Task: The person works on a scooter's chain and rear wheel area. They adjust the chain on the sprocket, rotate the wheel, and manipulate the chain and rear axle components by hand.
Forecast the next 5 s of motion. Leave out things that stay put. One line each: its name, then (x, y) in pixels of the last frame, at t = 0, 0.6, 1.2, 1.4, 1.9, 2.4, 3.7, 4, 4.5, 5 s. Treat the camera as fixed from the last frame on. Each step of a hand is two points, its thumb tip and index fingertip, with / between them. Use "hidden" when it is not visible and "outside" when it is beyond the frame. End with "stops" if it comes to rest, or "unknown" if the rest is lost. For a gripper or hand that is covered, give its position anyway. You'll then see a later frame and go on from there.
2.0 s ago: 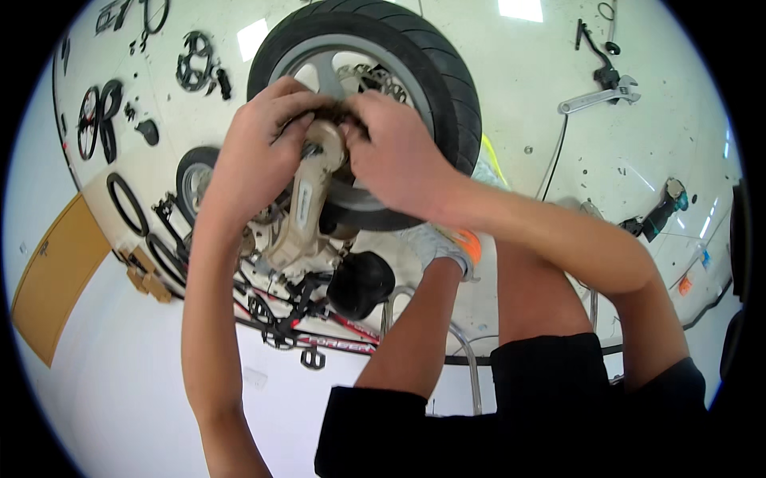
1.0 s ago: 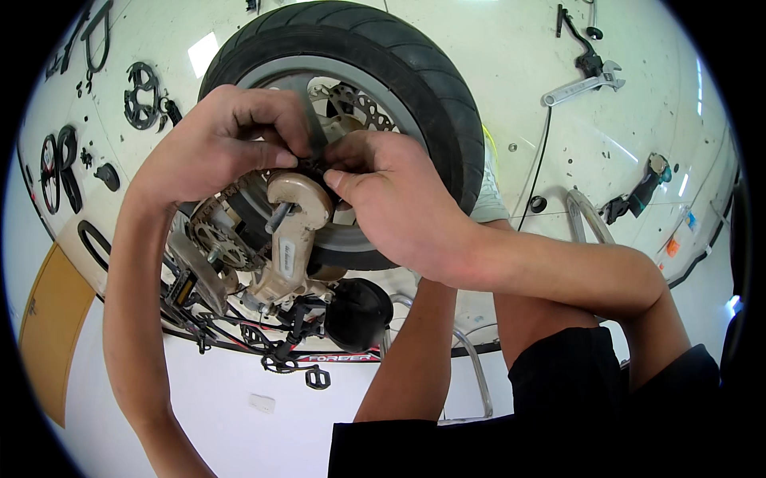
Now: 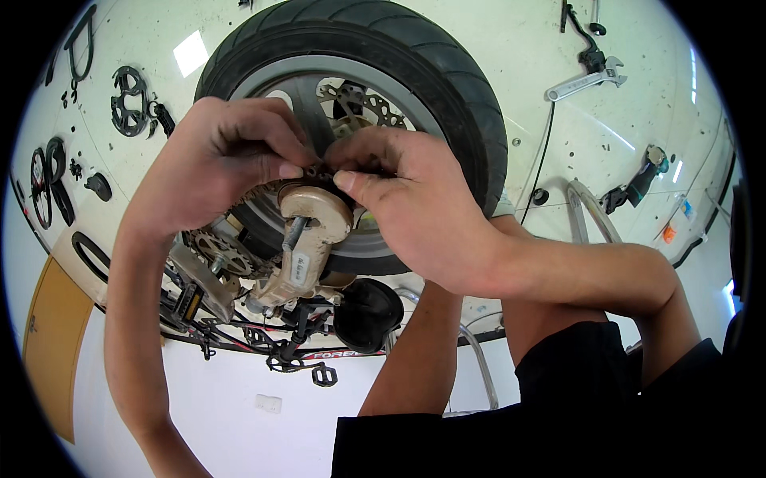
dark metal drive chain: (317, 172) (327, 170) (335, 173) (333, 170) (306, 174) (319, 187) (310, 181) (315, 180) (333, 174) (327, 175)
left hand: (292, 175)/(299, 166) (300, 173)/(304, 157) (293, 212)/(316, 162) (297, 204)/(312, 159) (273, 181)/(290, 165) (289, 190)/(303, 168) (290, 190)/(307, 167) (285, 188)/(308, 169) (282, 194)/(320, 171) (299, 181)/(322, 166)
right hand: (347, 175)/(334, 173) (352, 180)/(336, 167) (378, 189)/(346, 163) (397, 184)/(350, 145) (363, 190)/(324, 160) (347, 206)/(348, 200) (332, 184)/(333, 189) (336, 178)/(330, 176) (342, 184)/(334, 176) (353, 186)/(339, 178)

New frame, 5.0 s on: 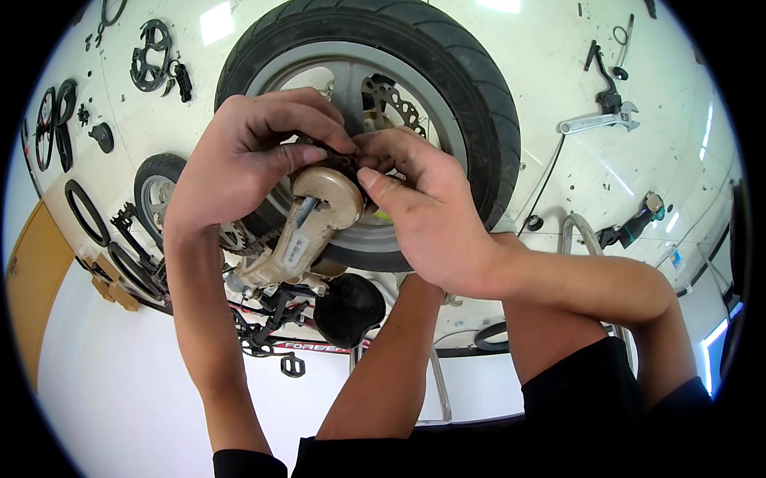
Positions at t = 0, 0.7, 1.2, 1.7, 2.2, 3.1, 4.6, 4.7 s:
dark metal drive chain: (342, 160) (308, 126) (338, 128) (340, 137) (312, 118) (359, 261) (387, 244) (387, 244)
scooter rear wheel with black tire and brake disc: (365, 134) (365, 134) (365, 134) (365, 134) (365, 134) (368, 154) (397, 170) (397, 170)
left hand: (313, 160)/(340, 150) (299, 146)/(315, 125) (314, 135)/(323, 110) (319, 142)/(323, 118) (292, 112)/(292, 90) (307, 98)/(309, 74) (344, 141)/(346, 117) (348, 145)/(349, 121)
right hand: (366, 176)/(353, 165) (372, 166)/(363, 140) (393, 201)/(388, 159) (388, 179)/(385, 151) (401, 179)/(395, 158) (426, 253)/(408, 251) (444, 251)/(428, 240) (443, 249)/(428, 240)

